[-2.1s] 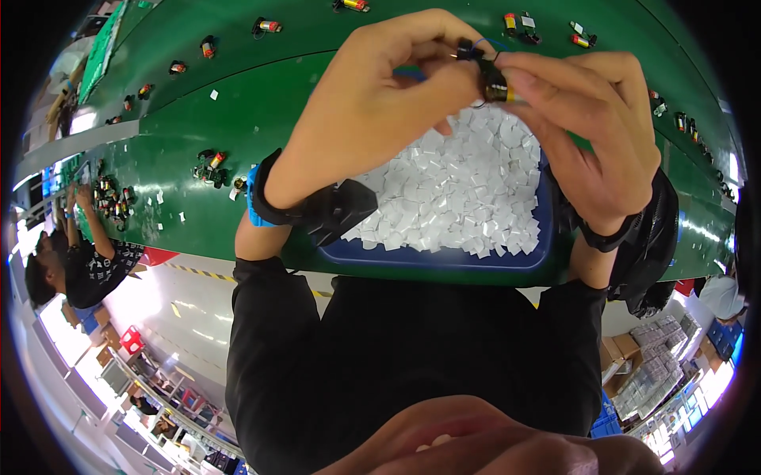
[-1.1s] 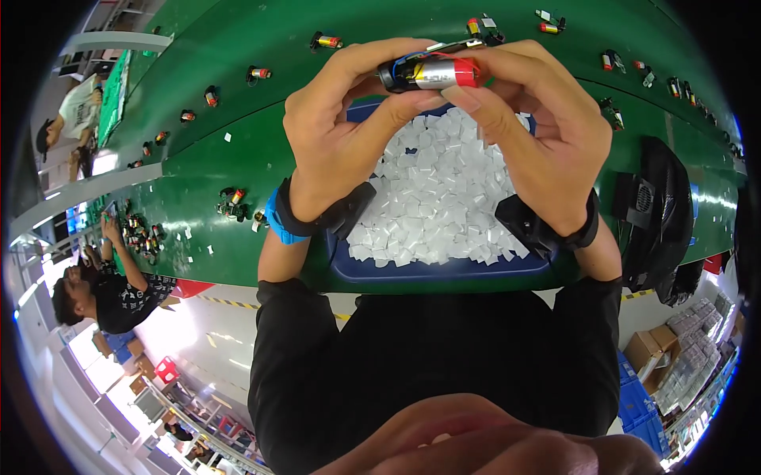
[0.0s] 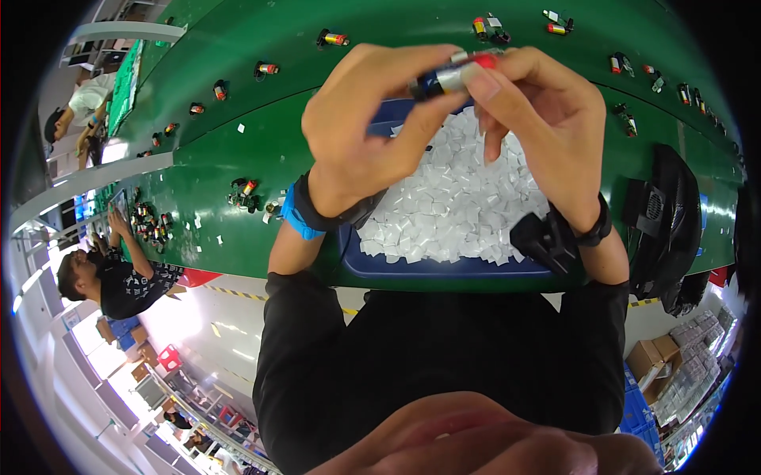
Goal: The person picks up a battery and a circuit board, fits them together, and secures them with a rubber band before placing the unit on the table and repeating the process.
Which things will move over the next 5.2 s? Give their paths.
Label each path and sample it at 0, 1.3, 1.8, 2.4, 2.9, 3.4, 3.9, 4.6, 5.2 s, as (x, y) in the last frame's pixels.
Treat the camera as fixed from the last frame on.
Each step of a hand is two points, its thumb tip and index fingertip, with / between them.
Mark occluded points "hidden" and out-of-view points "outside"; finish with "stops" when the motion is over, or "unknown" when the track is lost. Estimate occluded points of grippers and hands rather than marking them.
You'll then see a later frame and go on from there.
battery and circuit board assembly: (453, 75) hidden (326, 42) stops
battery and circuit board assembly: (489, 30) (481, 30) (437, 39) (427, 68) (438, 72) (460, 105) (447, 108) (446, 104) (446, 77)
left hand: (456, 98)/(444, 50) (483, 26)/(483, 8) (414, 48)/(428, 56) (429, 92)/(432, 63) (438, 93)/(422, 58) (441, 106)/(433, 75) (417, 86)/(423, 57) (463, 128)/(465, 94) (453, 102)/(441, 54)
right hand: (469, 88)/(470, 80) (518, 43)/(516, 27) (450, 75)/(448, 45) (467, 92)/(460, 63) (505, 55)/(509, 46) (465, 82)/(447, 51) (478, 125)/(466, 106) (486, 113)/(474, 99) (476, 101)/(474, 63)

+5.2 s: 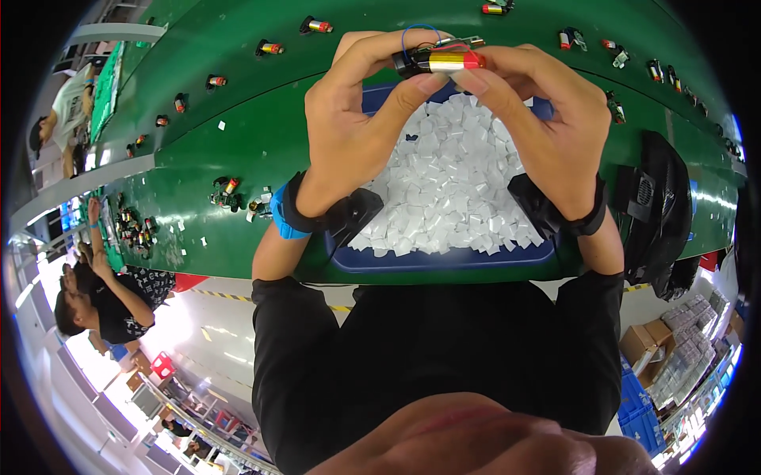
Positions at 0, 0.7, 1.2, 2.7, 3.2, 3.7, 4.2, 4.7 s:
battery and circuit board assembly: (438, 58) (438, 54) (422, 35) hidden hidden (310, 29) stops
battery and circuit board assembly: (497, 7) (497, 7) (497, 7) (346, 50) (450, 43) (452, 39) (452, 27) (459, 45)
left hand: (443, 86)/(430, 37) (443, 82)/(435, 37) (434, 45)/(425, 11) (364, 62)/(337, 14) (429, 50)/(431, 38) (421, 52)/(411, 46) (377, 10)/(386, 0) (429, 67)/(442, 46)
right hand: (468, 83)/(465, 46) (466, 58)/(447, 50) (459, 47)/(437, 48) (446, 87)/(429, 54) (492, 64)/(481, 51) (494, 66)/(477, 50) (506, 63)/(487, 39) (484, 68)/(484, 52)

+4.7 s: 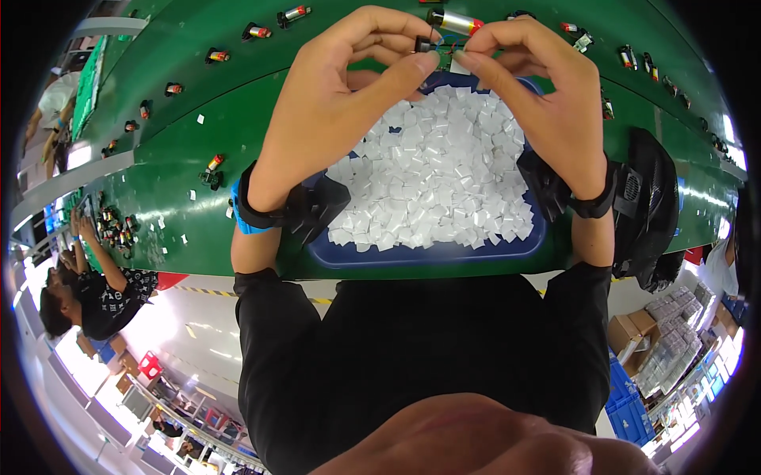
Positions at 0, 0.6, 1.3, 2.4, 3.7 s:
battery and circuit board assembly: (447, 36) (441, 53) (443, 73) (432, 39) (432, 65)
left hand: (415, 58)/(429, 36) (417, 61)/(421, 44) (425, 45)/(434, 28) (411, 48)/(414, 12) (424, 75)/(437, 63)
right hand: (473, 60)/(473, 43) (460, 68)/(457, 41) (469, 93)/(474, 77) (472, 63)/(479, 32) (460, 95)/(448, 49)

